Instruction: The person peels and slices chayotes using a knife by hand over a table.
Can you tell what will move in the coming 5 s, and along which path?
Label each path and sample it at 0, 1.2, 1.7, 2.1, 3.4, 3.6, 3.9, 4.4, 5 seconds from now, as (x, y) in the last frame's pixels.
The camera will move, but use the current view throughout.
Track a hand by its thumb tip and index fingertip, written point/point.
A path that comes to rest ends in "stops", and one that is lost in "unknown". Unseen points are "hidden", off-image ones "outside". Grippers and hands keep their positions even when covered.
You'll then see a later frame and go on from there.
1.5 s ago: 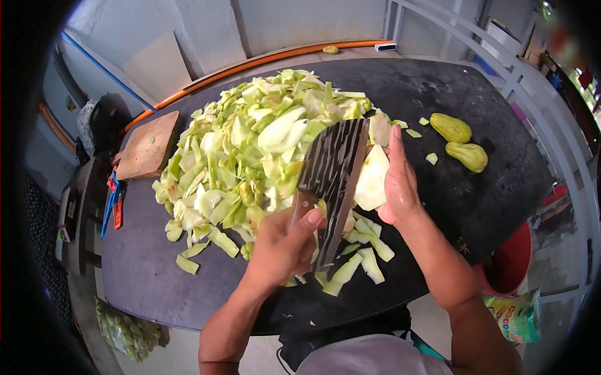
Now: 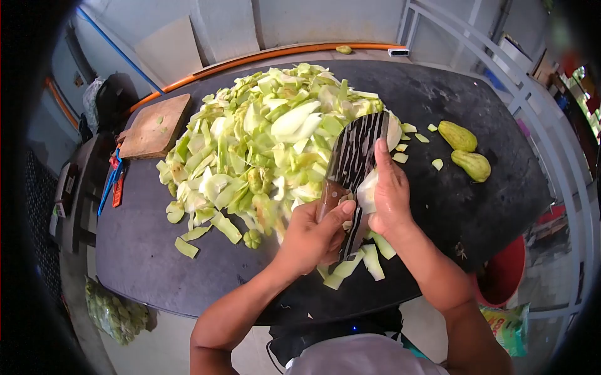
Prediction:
cleaver with striped blade and wooden handle: (351, 178) (403, 206) (397, 199) (310, 149) (283, 137) (298, 147) (327, 171) (345, 183) (350, 187)
peeled chayote piece: (368, 190) (391, 180) (384, 182) (396, 176) hidden hidden hidden hidden hidden
peeled chayote piece: (393, 129) (393, 129) (393, 129) (393, 129) (391, 138) (409, 116) (396, 162) (388, 175) (390, 180)
left hand: (348, 202)/(349, 221) (364, 253)/(367, 212) (363, 241)/(359, 205) (303, 196)/(296, 177) (289, 178)/(286, 176) (295, 184)/(298, 194) (313, 190)/(324, 211) (331, 197)/(340, 221) (338, 202)/(346, 226)
right hand: (378, 144)/(356, 150) (446, 158)/(406, 172) (407, 166)/(388, 174) (417, 134)/(384, 136) (403, 138)/(394, 132) (400, 120)/(392, 119) (399, 125)/(384, 117) (399, 129)/(377, 139) (394, 129)/(373, 132)

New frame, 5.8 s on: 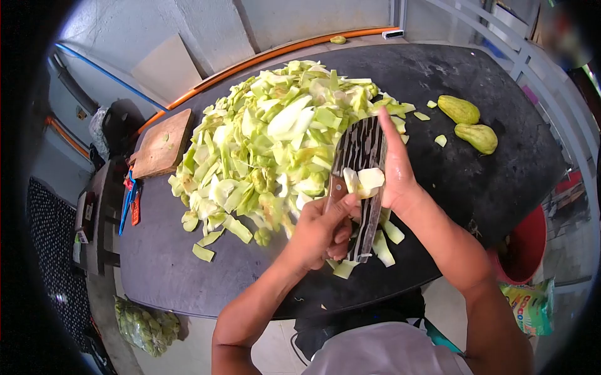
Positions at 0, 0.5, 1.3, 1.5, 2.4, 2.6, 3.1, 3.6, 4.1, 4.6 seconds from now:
cleaver with striped blade and wooden handle: (358, 178) (320, 157) (332, 165) (328, 163) (339, 166) (344, 168) (348, 171) (384, 168) (401, 189) (399, 184)
peeled chayote piece: (378, 172) (379, 146) (371, 158) (364, 164) (368, 170) (372, 172) (365, 178) (374, 160) (388, 163) (385, 162)
left hand: (349, 194)/(356, 215) (310, 184)/(317, 203) (318, 184)/(333, 208) (319, 182)/(333, 204) (338, 192)/(341, 209) (346, 198)/(333, 219) (348, 199)/(345, 216) (355, 225)/(344, 194) (370, 237)/(362, 200) (369, 229)/(360, 196)
right hand: (385, 109)/(348, 126) (391, 112)/(366, 120) (380, 122)/(356, 129) (366, 125)/(340, 136) (346, 149)/(341, 142) (346, 155)/(340, 147) (336, 169)/(331, 154) (423, 126)/(379, 136) (444, 132)/(394, 144) (433, 135)/(392, 147)

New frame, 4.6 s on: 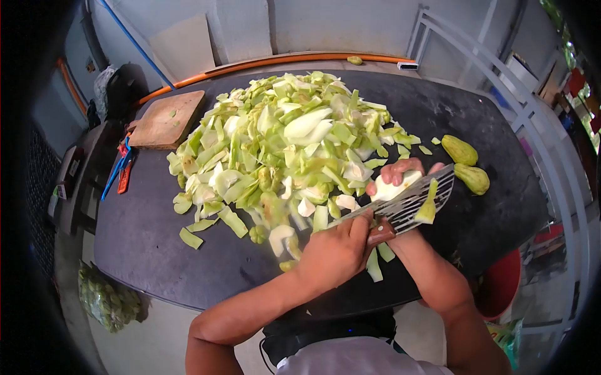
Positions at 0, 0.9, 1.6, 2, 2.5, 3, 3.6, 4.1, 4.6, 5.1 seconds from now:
cleaver with striped blade and wooden handle: (404, 206) (349, 159) (317, 147) (310, 146) (333, 156) (327, 140) (368, 191) (323, 161) (319, 159) (376, 195)
peeled chayote piece: (394, 185) (378, 188) (480, 290) hidden hidden hidden hidden hidden hidden hidden
whole green chayote: (472, 179) (472, 179) (472, 179) (472, 179) (470, 169) (392, 150) (359, 166) (386, 161) (376, 168) (366, 165)
left hand: (368, 243)/(368, 211) (330, 195)/(317, 191) (315, 181)/(311, 177) (309, 182)/(306, 179) (324, 200)/(317, 192) (314, 187)/(302, 179) (330, 219)/(334, 182) (303, 187)/(295, 176) (304, 188)/(298, 174) (335, 223)/(341, 182)
right hand: (440, 169)/(404, 172) (400, 143)/(364, 147) (511, 272)/(508, 276) (484, 172)/(491, 153) (486, 165)/(468, 153) (401, 142)/(382, 143) (358, 196)/(367, 168) (383, 174)/(385, 132) (384, 160)/(368, 153) (370, 190)/(356, 175)

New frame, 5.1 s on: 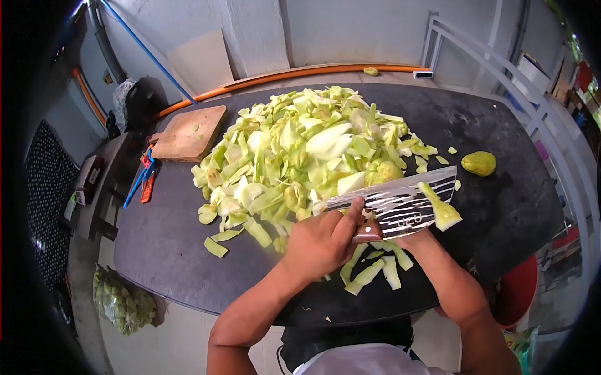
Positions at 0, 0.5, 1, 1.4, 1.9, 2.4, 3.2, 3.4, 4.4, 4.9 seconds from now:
cleaver with striped blade and wooden handle: (394, 206) (395, 211) (354, 182) (367, 181) (393, 206) (363, 175) (395, 216) (398, 218) (398, 207) (392, 211)
whole green chayote: (385, 177) (386, 176) (385, 196) (392, 188) (384, 183) (384, 189) (385, 187) (387, 186) (399, 179) (395, 185)
left hand: (355, 233)/(361, 195) (356, 230)/(361, 194) (327, 209)/(328, 188) (339, 215)/(339, 194) (350, 237)/(362, 201) (332, 209)/(331, 193) (343, 241)/(362, 202) (349, 238)/(364, 203) (365, 248)/(391, 213) (374, 248)/(373, 199)
right hand: (389, 202)/(376, 187) (381, 209)/(375, 194) (383, 212)/(383, 175) (383, 194)/(382, 182) (381, 207)/(390, 180) (381, 197)/(382, 175) (394, 195)/(386, 181) (391, 190)/(384, 182) (420, 169)/(393, 167) (414, 174)/(388, 172)

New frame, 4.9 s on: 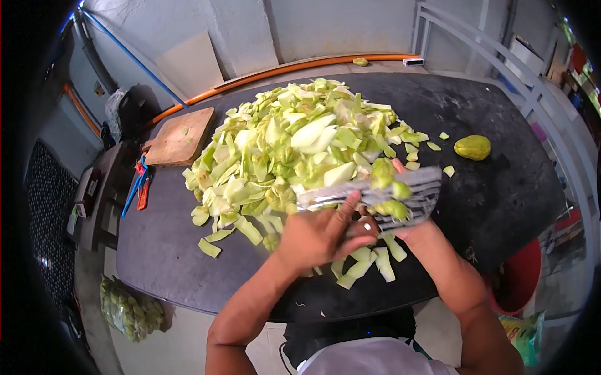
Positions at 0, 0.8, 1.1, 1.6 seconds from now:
cleaver with striped blade and wooden handle: (377, 202) (387, 217) (383, 217) (346, 173)
left hand: (362, 241)/(356, 190) (364, 256)/(362, 200) (356, 255)/(355, 202) (334, 212)/(317, 177)

